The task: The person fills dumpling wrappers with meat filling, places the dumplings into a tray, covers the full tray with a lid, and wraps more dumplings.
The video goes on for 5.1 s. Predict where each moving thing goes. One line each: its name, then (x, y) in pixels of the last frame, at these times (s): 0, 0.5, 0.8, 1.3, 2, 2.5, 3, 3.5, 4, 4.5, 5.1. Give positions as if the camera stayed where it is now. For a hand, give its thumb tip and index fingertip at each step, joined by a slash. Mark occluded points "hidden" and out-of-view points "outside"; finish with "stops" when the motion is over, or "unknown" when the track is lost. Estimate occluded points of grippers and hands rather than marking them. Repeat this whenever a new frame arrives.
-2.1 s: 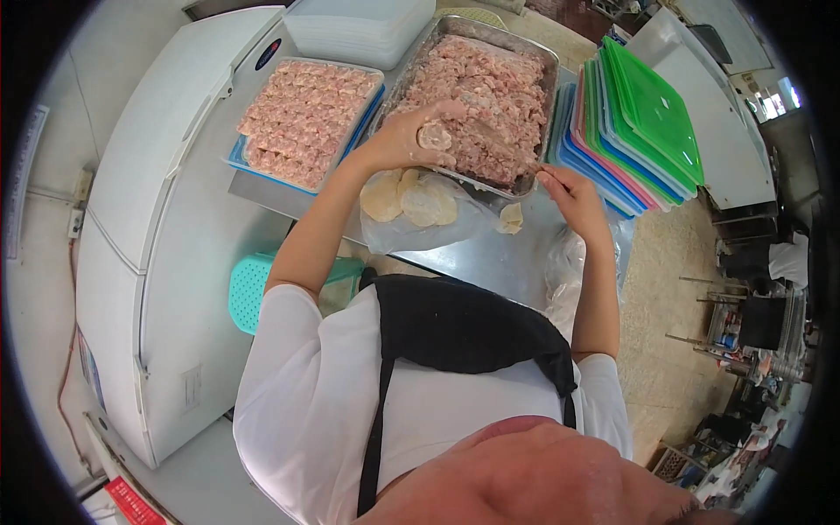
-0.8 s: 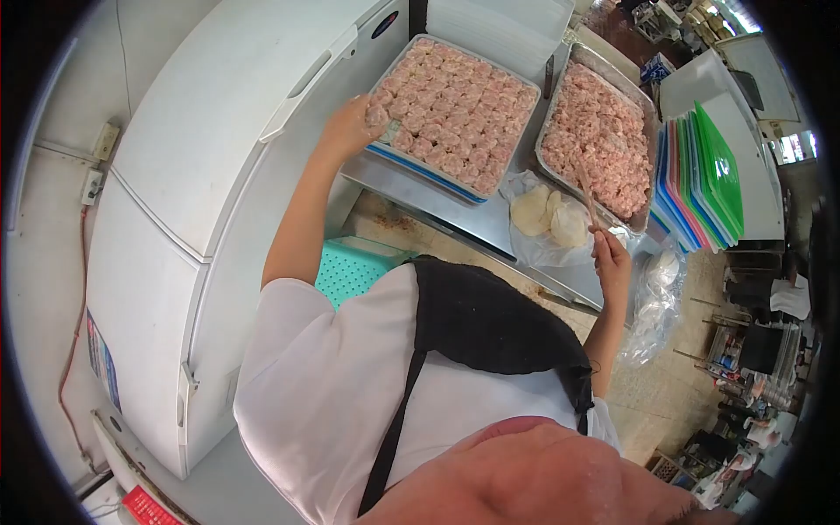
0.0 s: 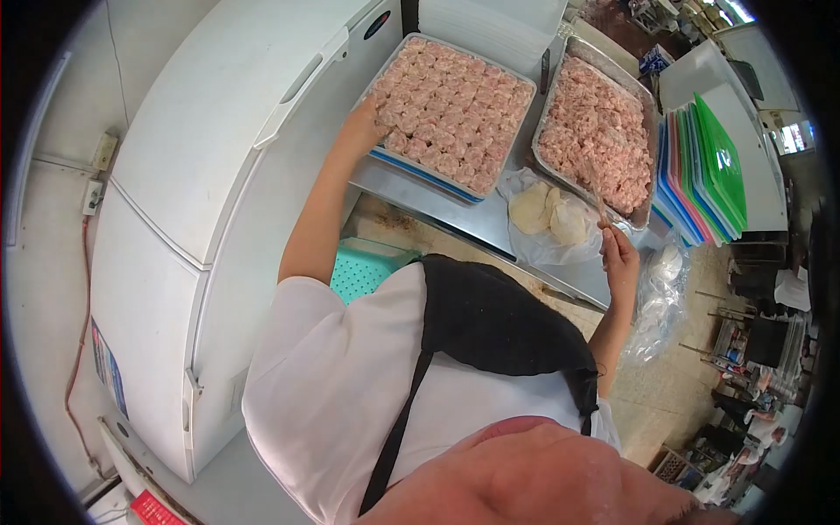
wooden spatula: (598, 197) (614, 203) (647, 212) (633, 219) (632, 212) (616, 205) (645, 168) (633, 201) (609, 200) (636, 166) (624, 170)
meat dumpling: (383, 121) (382, 117) (376, 105) (376, 105) (376, 105) (376, 105) (376, 105) (376, 105) (376, 105) hidden hidden
meat dumpling in round wrapper: hidden hidden hidden (566, 215) (584, 190) (549, 162) (592, 136) (561, 168) (573, 207) (615, 161) (604, 151)
left hand: (392, 125)/(379, 93) (383, 123)/(377, 92) (388, 121)/(385, 92) (580, 231)/(582, 221) (583, 180)/(581, 173) (550, 161)/(547, 153) (590, 122)/(588, 118) (566, 163)/(565, 163) (580, 209)/(576, 199) (602, 131)/(613, 136) (586, 108)/(610, 126)
right hand: (607, 231)/(600, 224) (631, 221)/(625, 217) (669, 220)/(673, 227) (649, 230)/(653, 234) (644, 218)/(647, 220) (627, 211)/(627, 218) (653, 179)/(647, 179) (642, 206)/(649, 212) (621, 206)/(626, 213) (643, 186)/(631, 185) (636, 194)/(638, 184)

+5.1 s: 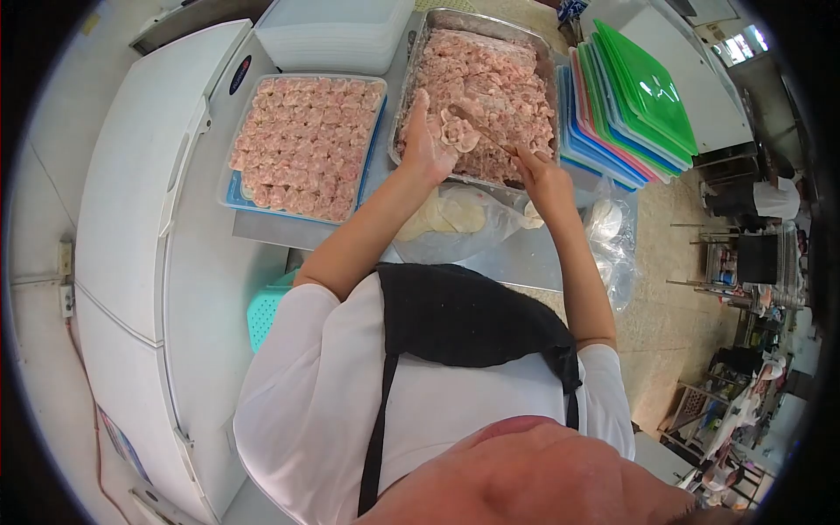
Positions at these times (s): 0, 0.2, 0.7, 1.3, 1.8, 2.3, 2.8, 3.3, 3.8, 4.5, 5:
wooden spatula: (496, 139) (503, 153) (522, 145) (537, 140) (535, 147) (538, 156) (504, 158) (384, 203) (437, 200) (454, 194) (499, 192)
meat dumpling in round wrapper: (457, 130) (443, 124) (454, 126) (481, 127) (469, 127) (467, 140) (437, 134) (350, 165) (236, 180) (251, 179) (250, 178)
left hand: (415, 93)/(461, 97) (401, 91)/(454, 99) (408, 95)/(459, 98) (504, 132)/(496, 102) (494, 150)/(483, 135) (499, 169)/(500, 126) (456, 163)/(453, 129) (358, 203)/(351, 160) (231, 198)/(219, 171) (235, 195)/(232, 165) (247, 197)/(241, 166)
right hand: (518, 163)/(519, 149) (531, 170)/(532, 162) (548, 172)/(544, 157) (570, 166)/(564, 152) (564, 164)/(559, 150) (573, 180)/(565, 165) (551, 187)/(548, 167) (431, 227)/(433, 204) (456, 233)/(458, 220) (473, 233)/(475, 222) (525, 209)/(520, 203)

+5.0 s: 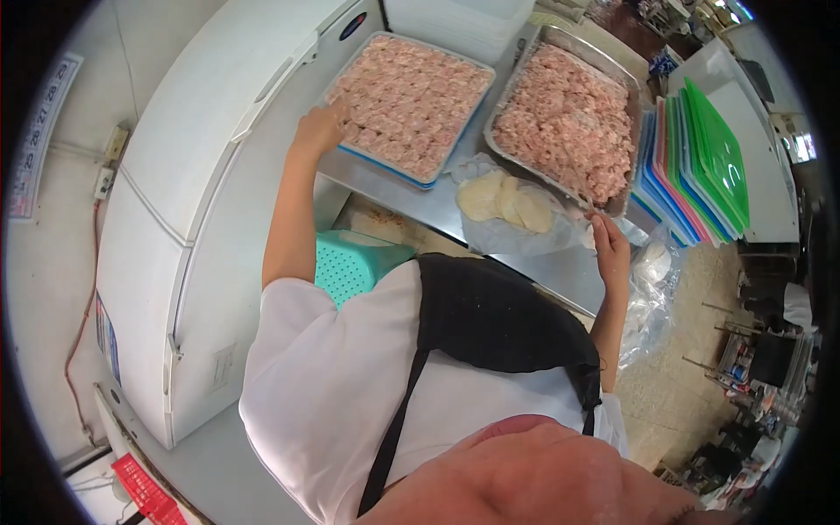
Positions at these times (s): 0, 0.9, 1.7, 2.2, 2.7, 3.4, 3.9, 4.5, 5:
wooden spatula: (577, 197) (612, 197) (555, 167) (585, 143) (581, 153) (615, 166) (589, 170) (624, 181) (578, 179)
meat dumpling in round wrapper: hidden (520, 205) (501, 172) (535, 126) (551, 120) (598, 144) (549, 142) (585, 158) (533, 141)
left hand: (339, 128)/(342, 99) (528, 217)/(526, 208) (499, 181)/(506, 166) (519, 103)/(539, 108) (517, 80)/(553, 95) (600, 159)/(610, 119) (560, 159)/(549, 133) (583, 178)/(584, 148) (545, 169)/(543, 132)
right hand: (597, 219)/(592, 213) (625, 198)/(629, 201) (568, 169)/(578, 176) (592, 158)/(585, 154) (605, 186)/(604, 173) (643, 196)/(629, 188) (614, 192)/(612, 179) (647, 205)/(645, 190) (612, 200)/(609, 185)

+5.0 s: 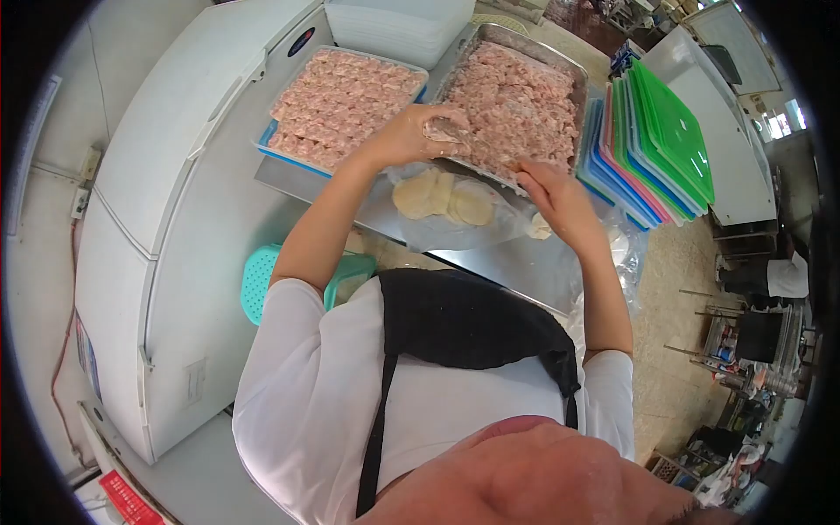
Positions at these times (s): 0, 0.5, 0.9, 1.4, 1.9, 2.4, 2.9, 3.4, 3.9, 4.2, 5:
wooden spatula: (492, 160) (476, 170) (462, 171) (506, 163) (469, 141) (486, 145) (493, 148) (484, 144) (482, 155) (468, 155) (502, 133)
meat dumpling in round wrapper: (441, 129) (262, 129) (273, 126) (278, 126) (278, 128) hidden hidden hidden hidden hidden hidden
meat dumpling in round wrapper: hidden hidden hidden hidden hidden (444, 197) (426, 191) (450, 177) (467, 172) (458, 193) (474, 116)
round dumpling wrapper: hidden hidden hidden hidden hidden hidden hidden (454, 184) (470, 177) (471, 165) (476, 129)
left hand: (458, 155)/(459, 121) (266, 138)/(259, 112) (270, 126)/(271, 98) (265, 124)/(271, 102) (432, 189)/(446, 173) (456, 204)/(461, 194) (429, 190)/(430, 183) (443, 173)/(445, 171) (459, 184)/(458, 178) (456, 209)/(459, 199) (441, 83)/(479, 91)
right hand: (531, 177)/(529, 163) (487, 195)/(488, 187) (467, 200)/(471, 189) (511, 176)/(518, 175) (473, 147)/(488, 154) (505, 151)/(516, 156) (504, 145)/(513, 154) (494, 144)/(503, 153) (496, 152)/(501, 162) (479, 156)/(493, 162) (505, 152)/(501, 145)

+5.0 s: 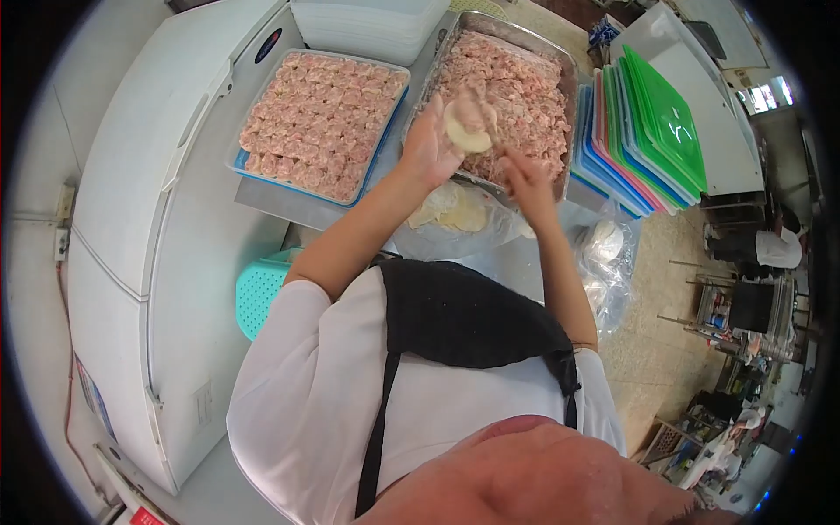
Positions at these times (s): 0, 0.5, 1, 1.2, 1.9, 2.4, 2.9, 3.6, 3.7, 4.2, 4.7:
wooden spatula: (497, 142) (510, 151) (545, 160) (563, 149) (562, 121) (585, 178) (531, 177) (538, 167) (542, 171) (515, 158) (545, 172)
meat dumpling in round wrapper: (469, 126) (455, 114) (505, 128) (507, 118) (491, 134) (463, 128) (492, 145) (481, 129) (493, 136) (478, 132) (501, 149)
round dumpling wrapper: (469, 136) (479, 139) (491, 142) (500, 121) (510, 139) (530, 211) (508, 225) stops
left hand: (431, 92)/(471, 97) (418, 73)/(462, 87) (511, 147)/(520, 85) (521, 137)/(518, 91) (498, 143)/(501, 115) (458, 120)/(474, 115) (494, 167)/(514, 135) (490, 156)/(503, 113) (501, 164)/(522, 125) (489, 158)/(485, 127) (507, 175)/(508, 152)
right hand: (502, 162)/(496, 153) (537, 180)/(539, 163) (572, 183)/(558, 176) (593, 181)/(580, 172) (532, 163)/(532, 160) (550, 211)/(553, 214) (551, 207)/(548, 194) (561, 199)/(562, 188) (562, 201)/(559, 192) (538, 182)/(537, 173) (574, 194)/(574, 180)

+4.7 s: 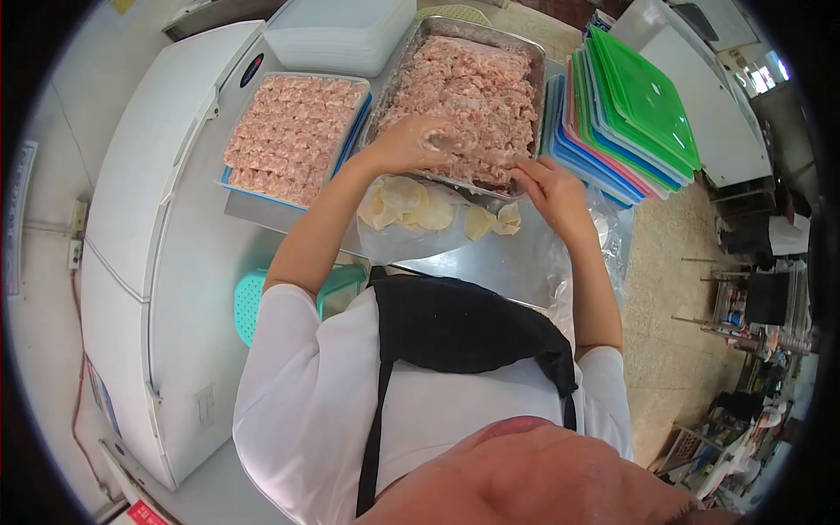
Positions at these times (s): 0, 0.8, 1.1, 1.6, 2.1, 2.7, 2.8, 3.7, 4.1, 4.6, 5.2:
wooden spatula: (488, 157) (449, 164) (430, 189) (411, 192) (474, 160) (514, 181) stops
green plastic lid: (646, 97) (646, 97) (646, 97) (646, 97) (646, 97) (646, 97) (645, 98) (340, 93) (302, 126) (306, 142) (322, 152)
meat dumpling in round wrapper: (441, 140) (270, 155) (213, 167) (225, 169) (227, 176) hidden hidden hidden hidden hidden hidden
left hand: (446, 165)/(447, 143) (278, 172)/(272, 144) (214, 178)/(208, 155) (217, 170)/(221, 152) (217, 170)/(218, 165) (305, 172)/(302, 150) (314, 175)/(311, 152) (203, 87)/(240, 78) (229, 118)/(233, 107) (219, 141)/(222, 135) (275, 63)/(277, 67)
right hand: (518, 175)/(519, 161) (460, 190)/(462, 181) (436, 215)/(435, 207) (414, 221)/(415, 214) (499, 186)/(502, 175) (632, 144)/(641, 123) (648, 134)/(654, 114) (308, 178)/(302, 177) (290, 198)/(297, 169) (317, 94)/(335, 69) (314, 92)/(337, 70)

